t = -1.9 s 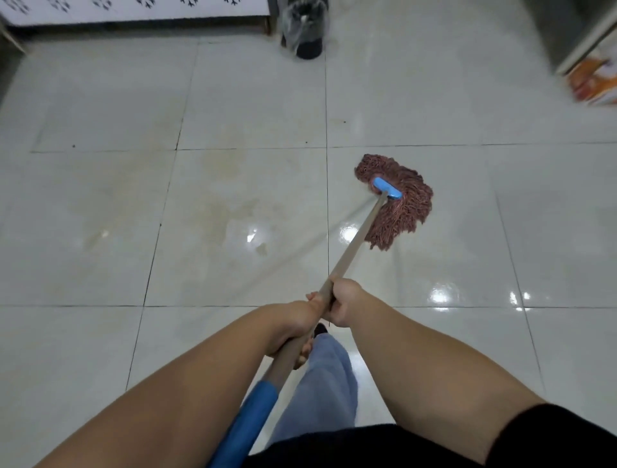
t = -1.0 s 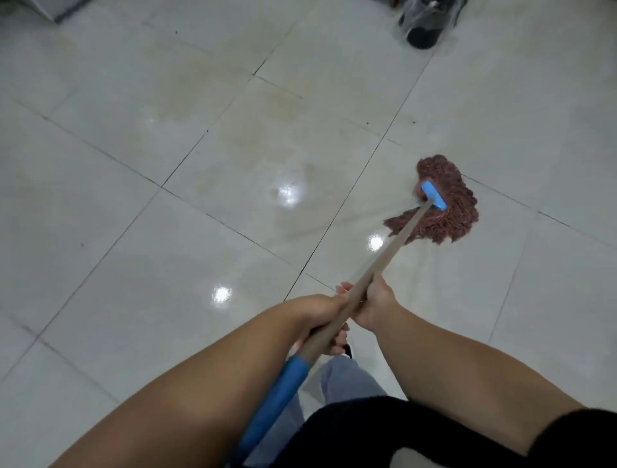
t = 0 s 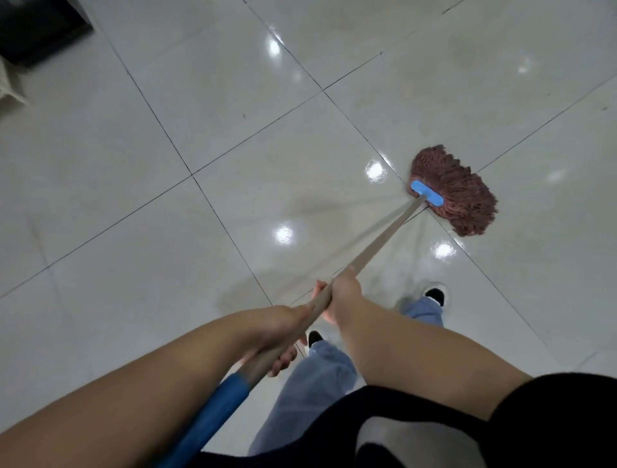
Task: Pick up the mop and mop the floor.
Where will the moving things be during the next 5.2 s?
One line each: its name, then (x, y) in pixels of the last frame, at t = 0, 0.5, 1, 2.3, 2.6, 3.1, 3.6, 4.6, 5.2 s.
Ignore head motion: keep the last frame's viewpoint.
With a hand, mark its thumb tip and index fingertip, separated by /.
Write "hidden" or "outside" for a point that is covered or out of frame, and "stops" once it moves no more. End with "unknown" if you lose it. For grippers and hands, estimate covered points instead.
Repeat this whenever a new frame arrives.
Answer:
string mop with brown handle and blue grip: (368, 255) (441, 182) (598, 60) outside outside (543, 43) (459, 70) outside (366, 6)
left hand: (319, 299)/(305, 348) (414, 203)/(401, 237) (575, 71)/(573, 96) outside outside (525, 66)/(527, 85) (452, 105)/(458, 133) outside (330, 20)/(318, 32)
right hand: (343, 262)/(322, 277) (416, 199)/(400, 206) (545, 93)/(542, 90) outside outside (498, 81)/(488, 92) (429, 111)/(425, 121) outside (347, 49)/(338, 48)

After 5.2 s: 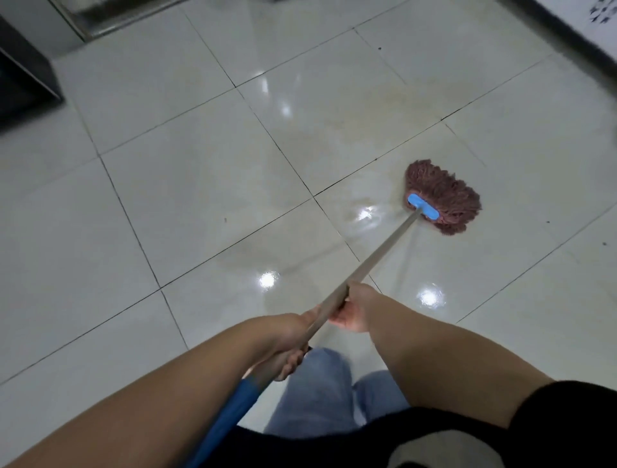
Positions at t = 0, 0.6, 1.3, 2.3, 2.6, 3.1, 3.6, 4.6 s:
string mop with brown handle and blue grip: (366, 267) (334, 429) outside (240, 393) (317, 280) (410, 106) (506, 25) (406, 39)
left hand: (320, 305)/(303, 347) outside outside (196, 452)/outside (296, 310)/(278, 360) (397, 121)/(394, 139) (497, 31)/(502, 42) (387, 37)/(375, 63)
right hand: (341, 286)/(329, 295) (316, 415)/(307, 426) outside (235, 385)/(226, 388) (308, 297)/(296, 296) (393, 138)/(385, 133) (484, 57)/(482, 53) (384, 69)/(379, 77)

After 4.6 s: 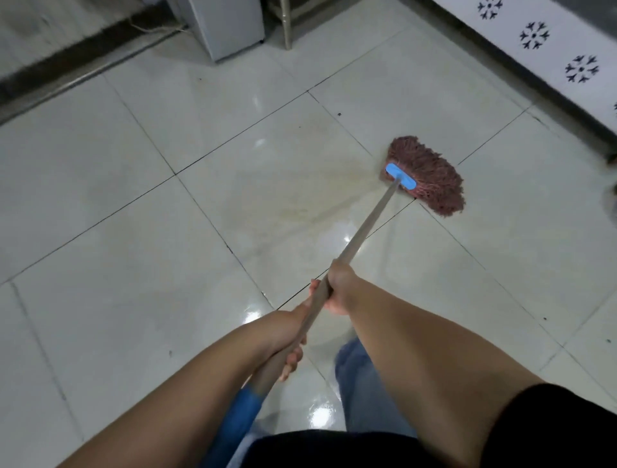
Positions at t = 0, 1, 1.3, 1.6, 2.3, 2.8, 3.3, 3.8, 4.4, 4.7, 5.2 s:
string mop with brown handle and blue grip: (353, 247) (97, 392) (205, 255) (291, 133) (301, 24) (275, 53) (187, 181) (21, 399) outside outside outside
left hand: (320, 285)/(303, 339) outside (151, 308)/(125, 361) (265, 148)/(261, 191) (279, 32)/(269, 48) (243, 52)/(232, 74) (138, 205)/(120, 253) outside outside outside outside
right hand: (330, 262)/(324, 270) (113, 391)/(90, 419) (201, 270)/(192, 286) (284, 166)/(276, 171) (297, 62)/(289, 64) (269, 91)/(270, 103) (190, 214)/(191, 221) (36, 407)/(30, 432) outside outside (25, 441)/(14, 461)

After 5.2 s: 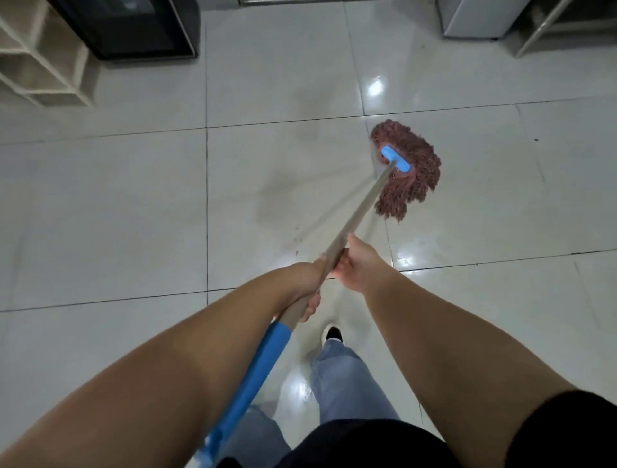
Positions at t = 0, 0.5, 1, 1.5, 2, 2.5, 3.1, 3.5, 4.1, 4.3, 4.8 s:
string mop with brown handle and blue grip: (354, 222) (83, 385) outside (127, 308) (306, 172) (274, 86) (367, 35) (473, 11) (354, 17) (252, 12) (216, 2)
left hand: (328, 254)/(315, 292) outside outside (47, 397)/(14, 443) (265, 205)/(244, 232) (219, 86)/(191, 92) (328, 22)/(300, 30) (446, 10)/(432, 14) (293, 19)/(269, 20) (185, 0)/(152, 2) outside
right hand: (345, 234)/(325, 243) (93, 386)/(61, 420) outside (144, 307)/(129, 322) (298, 192)/(292, 200) (256, 105)/(248, 114) (343, 59)/(325, 58) (439, 36)/(441, 27) (338, 34)/(324, 44) (243, 42)/(229, 30) (210, 20)/(196, 18)

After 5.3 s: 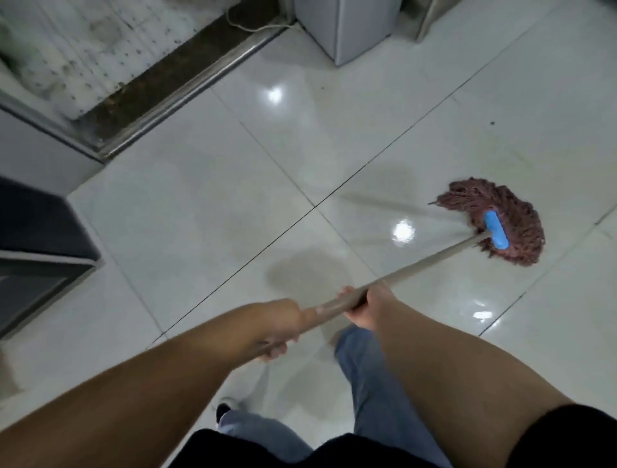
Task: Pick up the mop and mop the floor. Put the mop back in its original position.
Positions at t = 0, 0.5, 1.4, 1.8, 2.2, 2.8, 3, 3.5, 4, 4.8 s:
string mop with brown handle and blue grip: (405, 273) (537, 226) (237, 456) (294, 445) (517, 357) outside outside hidden hidden outside
left hand: (321, 312)/(293, 338) (501, 244)/(484, 273) outside outside (470, 375)/(441, 425) outside outside unknown
right hand: (372, 277)/(353, 283) (499, 243)/(484, 243) (211, 424)/(196, 425) (264, 428)/(246, 426) (484, 347)/(456, 362) outside outside unknown

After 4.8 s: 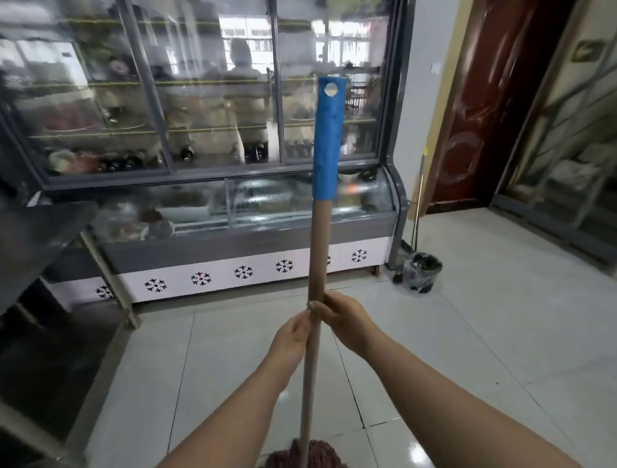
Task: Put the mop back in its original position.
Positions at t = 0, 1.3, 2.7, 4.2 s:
string mop with brown handle and blue grip: (315, 307) outside (613, 107) (482, 93)
left hand: (313, 309)/(323, 311) outside (599, 123)/(600, 120) (479, 99)/(480, 97)
right hand: (307, 303)/(310, 309) outside outside/(616, 87) (483, 79)/(482, 86)

